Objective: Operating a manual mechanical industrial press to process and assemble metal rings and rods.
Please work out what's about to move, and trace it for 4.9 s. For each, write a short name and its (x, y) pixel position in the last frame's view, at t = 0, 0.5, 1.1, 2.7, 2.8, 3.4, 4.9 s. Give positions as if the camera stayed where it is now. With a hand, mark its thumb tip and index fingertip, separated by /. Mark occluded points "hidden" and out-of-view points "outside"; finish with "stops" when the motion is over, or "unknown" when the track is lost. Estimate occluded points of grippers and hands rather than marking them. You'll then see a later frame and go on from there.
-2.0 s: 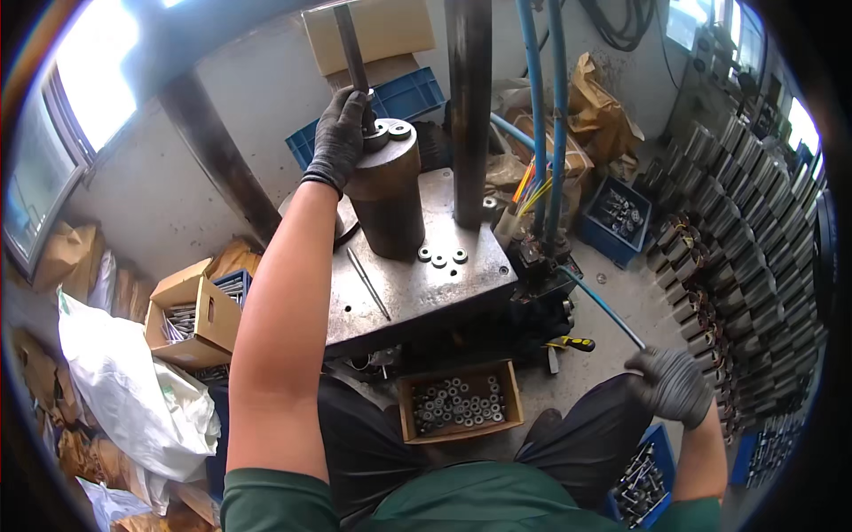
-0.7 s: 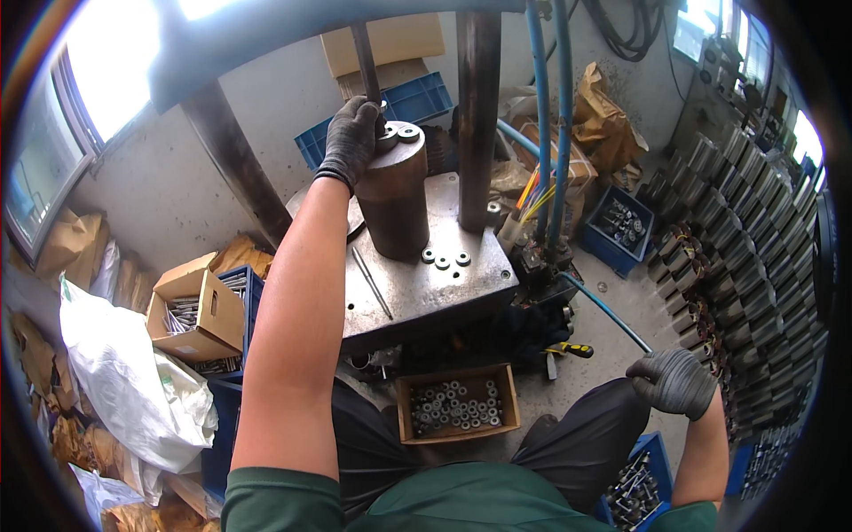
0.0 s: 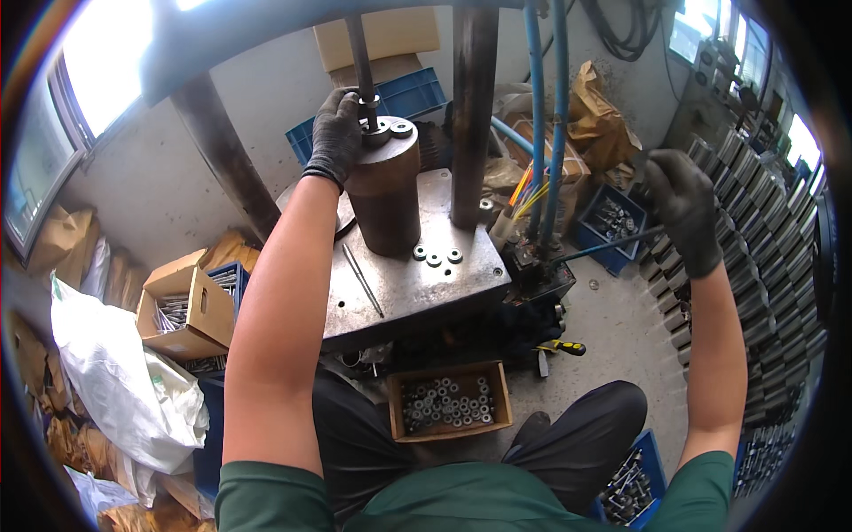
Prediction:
blue press lever with ball knob: (615, 243) (609, 221) (599, 294) (631, 301) (631, 301) (631, 301) (615, 281)
thick steel pressing tube: (361, 59) (366, 55) (379, 61) (295, 94) (298, 92) (336, 57) (373, 38)
steel shaft with fitted ring: (373, 125) (379, 125) hidden (369, 111) (372, 109) (386, 110) (396, 106)
small steel washer: (434, 259) (434, 259) (434, 259) (395, 122) (397, 120) (397, 136) (399, 136)
left hand: (352, 98)/(366, 91) (342, 96)/(349, 90) (395, 92)/(385, 100) (344, 86)/(346, 90) (344, 86)/(347, 91) (380, 71)/(380, 81) (394, 65)/(390, 76)
right hand: (650, 163)/(654, 160) (624, 131)/(628, 132) (652, 307)/(649, 298) (395, 133)/(405, 123) (395, 133)/(405, 121) (448, 220)/(448, 206) (644, 289)/(644, 275)

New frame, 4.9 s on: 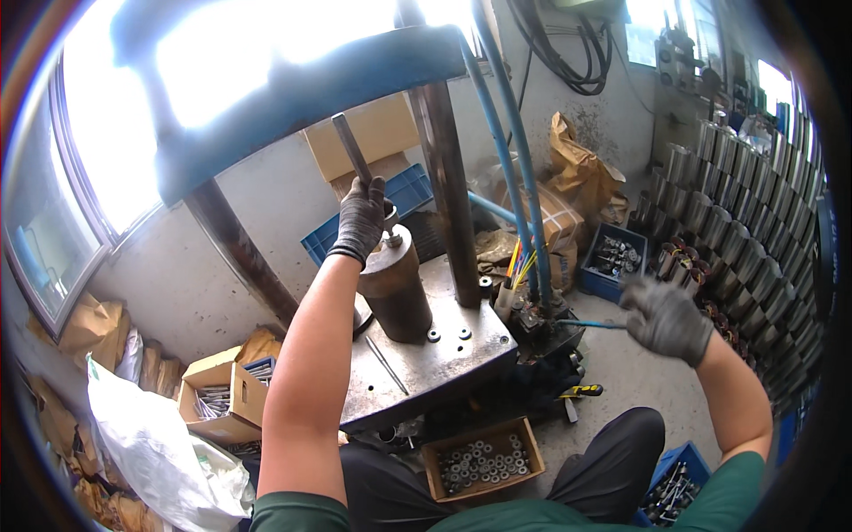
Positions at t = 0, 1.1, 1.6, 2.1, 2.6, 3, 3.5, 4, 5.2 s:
blue press lever with ball knob: (602, 325) (604, 353) (603, 353) (603, 350) (605, 310) (578, 278) (601, 303) (613, 335) (613, 335)
thick steel pressing tube: (355, 156) (359, 158) (360, 158) (360, 158) (359, 157) (353, 160) (375, 341) hidden (392, 346)
steel shaft with fitted ring: (386, 214) (388, 216) (389, 217) (390, 217) (388, 216) (381, 216) (427, 380) (441, 393) (632, 498)
small steel washer: (394, 239) (394, 241) (392, 240) (394, 239) (392, 239) (384, 240) (441, 392) (448, 400) hidden
left hand: (378, 178)/(377, 187) (383, 177)/(381, 185) (385, 179)/(382, 185) (384, 179)/(384, 189) (384, 178)/(384, 188) (382, 188)/(384, 190) (391, 345)/(414, 351) (420, 360)/(436, 368) (466, 434)/(474, 428)
right hand: (630, 325)/(629, 311) (638, 408)/(630, 399) (639, 410)/(631, 402) (639, 406)/(631, 397) (628, 261)/(627, 238) (570, 189)/(585, 135) (614, 236)/(621, 235) (563, 426)/(561, 408) (636, 486)/(633, 490)

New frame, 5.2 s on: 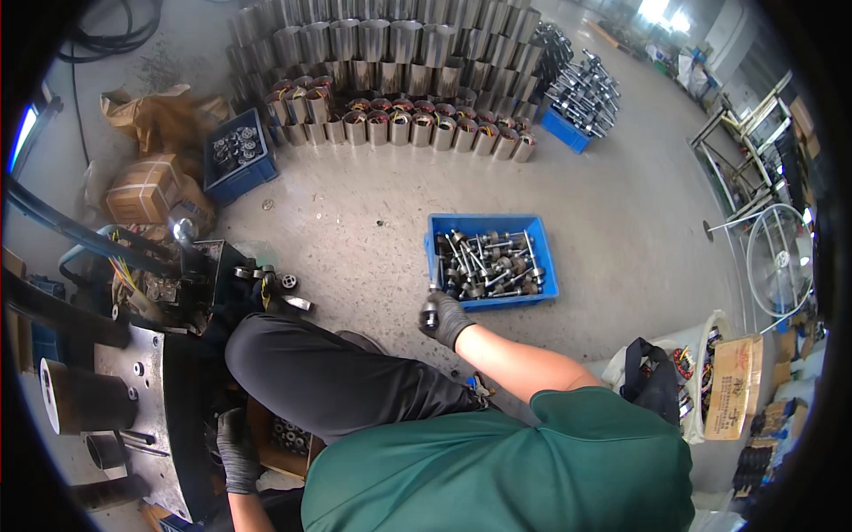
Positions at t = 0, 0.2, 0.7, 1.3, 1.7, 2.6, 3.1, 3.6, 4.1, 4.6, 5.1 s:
steel shaft with fitted ring: (433, 306) (476, 296) (495, 269) (486, 273) hidden hidden hidden hidden hidden hidden hidden
left hand: (243, 423)/(240, 412) (251, 429)/(251, 420) (264, 430)/(263, 422) (267, 431)/(264, 424) (257, 425)/(251, 413) outside outside outside outside outside outside
right hand: (426, 293)/(427, 298) (464, 288)/(467, 289) (489, 270)/(492, 266) (479, 291)/(482, 295) (481, 302)/(476, 285) (415, 283)/(411, 269) (260, 239)/(249, 234) (235, 252)/(244, 244) (259, 245)/(258, 249) (258, 253)/(266, 246) (257, 274)/(260, 267)

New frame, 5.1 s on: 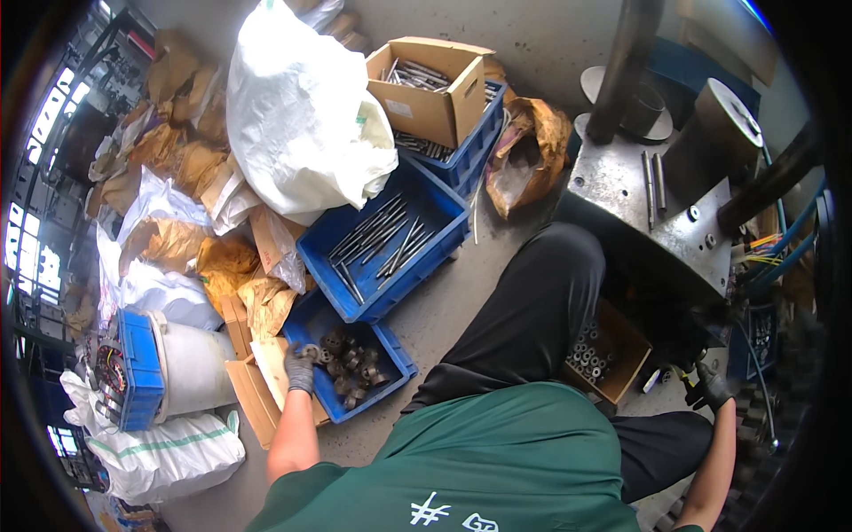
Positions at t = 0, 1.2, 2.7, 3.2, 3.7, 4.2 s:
thick slotted metal ring: (310, 352) (693, 254) (687, 247) (709, 302) hidden hidden
dark wiping cloth: hidden hidden (725, 355) (734, 314) (732, 319) hidden
left hand: (316, 346)/(303, 335) (686, 260)/(707, 236) (686, 256)/(704, 224) (705, 310)/(725, 274) (723, 321)/(734, 301) (745, 313)/(746, 295)
right hand: (698, 374)/(696, 370) (677, 362)/(685, 354) (744, 348)/(747, 334) (746, 341)/(745, 318) (724, 339)/(718, 320) (754, 317)/(757, 301)

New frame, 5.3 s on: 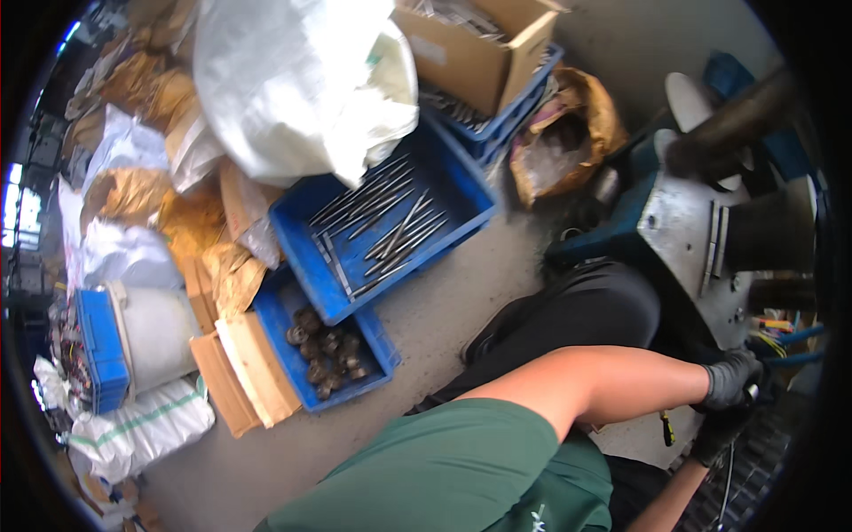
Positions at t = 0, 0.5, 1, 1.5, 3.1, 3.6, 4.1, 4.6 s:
thick slotted metal ring: hidden hidden (726, 389) hidden hidden (715, 427) (715, 413) (714, 399)
dark wiping cloth: hidden (718, 390) (729, 395) (718, 370) (738, 361) (729, 365) (723, 379) (728, 396)
left hand: (742, 400)/(752, 387) (701, 399)/(714, 384) (706, 395)/(717, 376) (692, 381)/(702, 367) (709, 360)/(703, 368) (705, 420)/(704, 406) (698, 408)/(709, 383) (693, 401)/(710, 383)
right hand: (751, 402)/(748, 385) (721, 399)/(723, 377) (731, 411)/(730, 382) (718, 388)/(712, 362) (709, 399)/(729, 380) (719, 390)/(722, 379) (716, 405)/(720, 390) (722, 407)/(726, 399)

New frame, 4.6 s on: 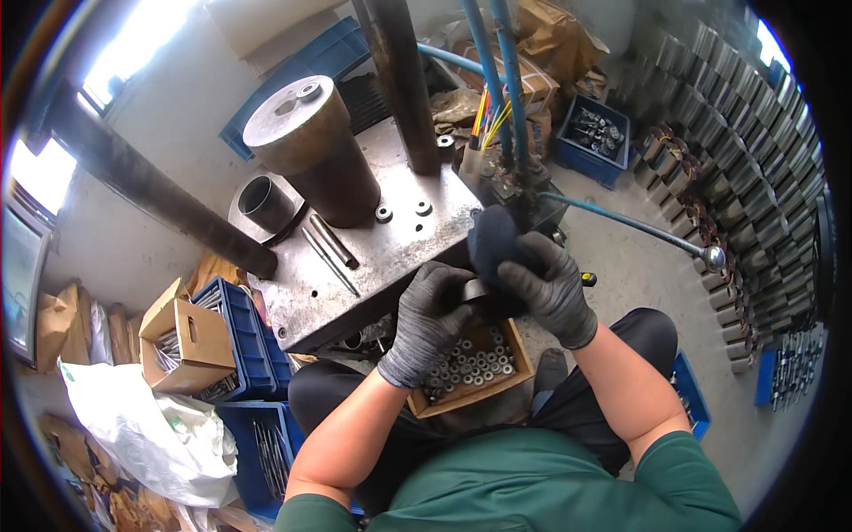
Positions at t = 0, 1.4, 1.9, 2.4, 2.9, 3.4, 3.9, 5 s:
small steel washer: (423, 207) (423, 207) (423, 207) (423, 207) (431, 203) (426, 235) (450, 240) (469, 231)
thick slotted metal ring: (474, 290) (285, 163) (270, 114) (284, 100) stops
thin steel rod: (330, 262) (330, 262) (330, 262) (330, 262) (328, 256) (341, 303) (392, 273) (472, 274)
left hand: (483, 306)/(474, 274) (284, 179)/(279, 170) (275, 122)/(265, 116) (263, 126)/(252, 114) (371, 297)/(355, 278) (343, 294)/(332, 288) (361, 259)/(360, 260) (480, 321)/(476, 301)
right hand: (502, 266)/(506, 249) (474, 307)/(473, 290) (466, 308)/(463, 292) (456, 294)/(453, 277) (436, 235)/(427, 209) (433, 257)/(426, 239) (451, 242)/(452, 244) (479, 237)/(467, 218)

